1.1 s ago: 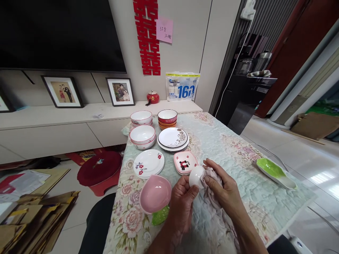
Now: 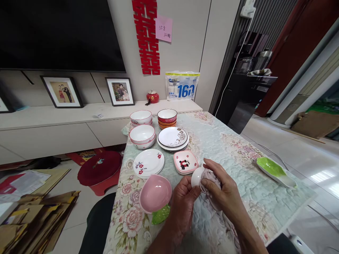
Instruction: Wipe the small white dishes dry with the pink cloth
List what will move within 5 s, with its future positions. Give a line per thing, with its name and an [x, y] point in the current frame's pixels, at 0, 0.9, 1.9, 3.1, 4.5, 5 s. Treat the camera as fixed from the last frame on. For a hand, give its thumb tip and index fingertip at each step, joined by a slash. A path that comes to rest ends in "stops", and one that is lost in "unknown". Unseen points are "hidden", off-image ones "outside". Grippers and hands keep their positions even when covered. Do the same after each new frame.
small white dish: [198, 178] [197, 187] [201, 181] [198, 177] stops
pink cloth: [211, 186] [206, 187] [215, 190] [211, 187] [213, 187] [202, 183]
left hand: [204, 185]/[201, 181] [205, 189]/[204, 196] [206, 189]/[202, 190] [201, 184]/[198, 180] [205, 189]/[200, 185] [213, 194]/[207, 194]
right hand: [204, 178]/[203, 162] [201, 182]/[197, 177] [209, 173]/[203, 170] [203, 179]/[201, 167] [205, 178]/[204, 164] [202, 182]/[195, 176]

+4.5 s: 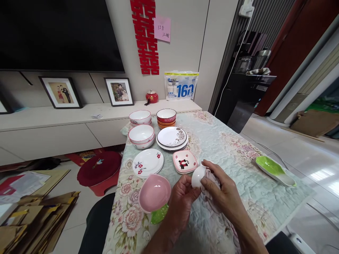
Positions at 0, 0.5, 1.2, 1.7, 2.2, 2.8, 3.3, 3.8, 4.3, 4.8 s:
small white dish: [199, 177] [197, 178] [196, 180] [197, 179] [211, 192] [200, 175] [191, 181] [192, 185] [193, 185] [194, 186]
pink cloth: [211, 186] [201, 182] [200, 173] [204, 185] [219, 184] [216, 192] [205, 194] [195, 184] [196, 186] [194, 181]
left hand: [204, 187]/[199, 184] [212, 193]/[206, 193] [208, 190]/[204, 190] [205, 187]/[202, 185] [218, 204]/[208, 202] [199, 180]/[200, 172] [186, 170]/[196, 171] [189, 173]/[203, 171] [192, 177]/[195, 167] [190, 176]/[197, 169]
right hand: [204, 177]/[203, 163] [200, 181]/[194, 175] [199, 185]/[193, 185] [206, 175]/[203, 174] [217, 168]/[215, 167] [210, 173]/[208, 165] [201, 181]/[197, 179] [194, 186]/[187, 172] [196, 190]/[190, 185] [200, 183]/[192, 177]

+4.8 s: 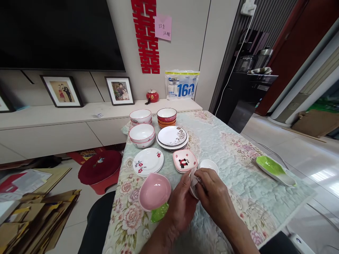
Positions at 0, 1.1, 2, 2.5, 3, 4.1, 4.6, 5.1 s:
small white dish: [194, 185] [191, 184] [191, 177] [193, 184] hidden [193, 197] [191, 187] [190, 178]
pink cloth: [194, 180] [192, 185] [193, 193] [193, 183] [196, 185] [198, 190] [202, 185] [201, 183]
right hand: [200, 182]/[192, 176] [199, 184]/[187, 182] [195, 189]/[190, 196] [199, 182]/[191, 182] [200, 180]/[194, 177] [204, 182]/[195, 174] [208, 181]/[200, 177] [202, 178]/[197, 173]

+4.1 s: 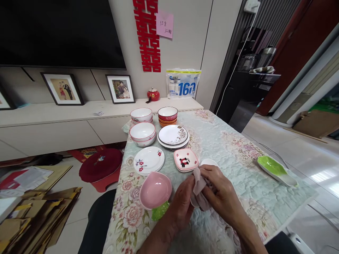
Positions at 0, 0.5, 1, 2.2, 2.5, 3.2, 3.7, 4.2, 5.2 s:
small white dish: [194, 196] [193, 186] [191, 177] [193, 178] [193, 178] [193, 183] [197, 182] [199, 183] [202, 183]
pink cloth: [200, 189] [203, 185] [202, 182] [201, 182] [200, 191] [211, 186] [206, 177] [203, 180] [205, 190]
right hand: [205, 181]/[196, 174] [210, 181]/[201, 177] [204, 178]/[198, 172] [207, 180]/[198, 174] [199, 180]/[198, 186] [210, 180]/[206, 181] [212, 176]/[204, 174] [203, 185]/[197, 180] [210, 190]/[209, 200]

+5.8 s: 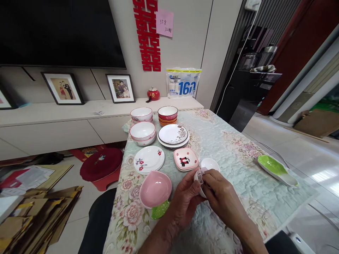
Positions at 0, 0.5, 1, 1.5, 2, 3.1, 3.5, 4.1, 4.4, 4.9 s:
small white dish: [200, 183] [202, 183] [204, 183] [202, 182] [201, 182] [206, 187] [203, 185] [198, 182] [193, 175] [202, 184]
pink cloth: [200, 178] [202, 194] [215, 183] [193, 181] [211, 180] [217, 184] [196, 173] [208, 180] [206, 179] [211, 176]
left hand: [202, 181]/[204, 168] [196, 175]/[197, 168] [208, 186]/[206, 184] [211, 188]/[212, 185] [209, 188]/[206, 180] [205, 186]/[204, 187] [198, 178]/[197, 173] [201, 183]/[200, 181] [196, 179]/[195, 170] [200, 182]/[200, 182]
right hand: [204, 182]/[202, 190] [201, 190]/[196, 183] [214, 170]/[211, 170] [202, 180]/[195, 180] [212, 168]/[208, 167] [215, 169]/[210, 169] [204, 176]/[198, 168] [210, 170]/[203, 167] [207, 170]/[202, 166] [211, 170]/[206, 165]

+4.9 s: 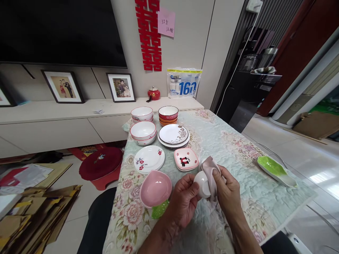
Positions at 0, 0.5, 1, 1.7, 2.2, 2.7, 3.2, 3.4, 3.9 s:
small white dish: [202, 184] [196, 179] [194, 173] [188, 175] [198, 180] [196, 173] [195, 177] [195, 179] [199, 186]
pink cloth: [211, 176] [204, 179] [206, 181] [198, 176] [207, 181] [210, 180] [201, 183] [212, 176] [203, 184]
left hand: [201, 182]/[201, 182] [200, 179]/[201, 176] [197, 179]/[198, 169] [195, 176]/[196, 168] [203, 184]/[199, 179] [199, 178]/[198, 171] [190, 170]/[198, 166] [189, 168]/[197, 166] [194, 175]/[202, 170]
right hand: [212, 170]/[206, 166] [205, 174]/[201, 164] [206, 173]/[202, 164] [199, 177]/[199, 163] [210, 169]/[201, 165] [210, 172]/[204, 167] [206, 181]/[198, 173] [219, 178]/[212, 178] [205, 191]/[199, 166]

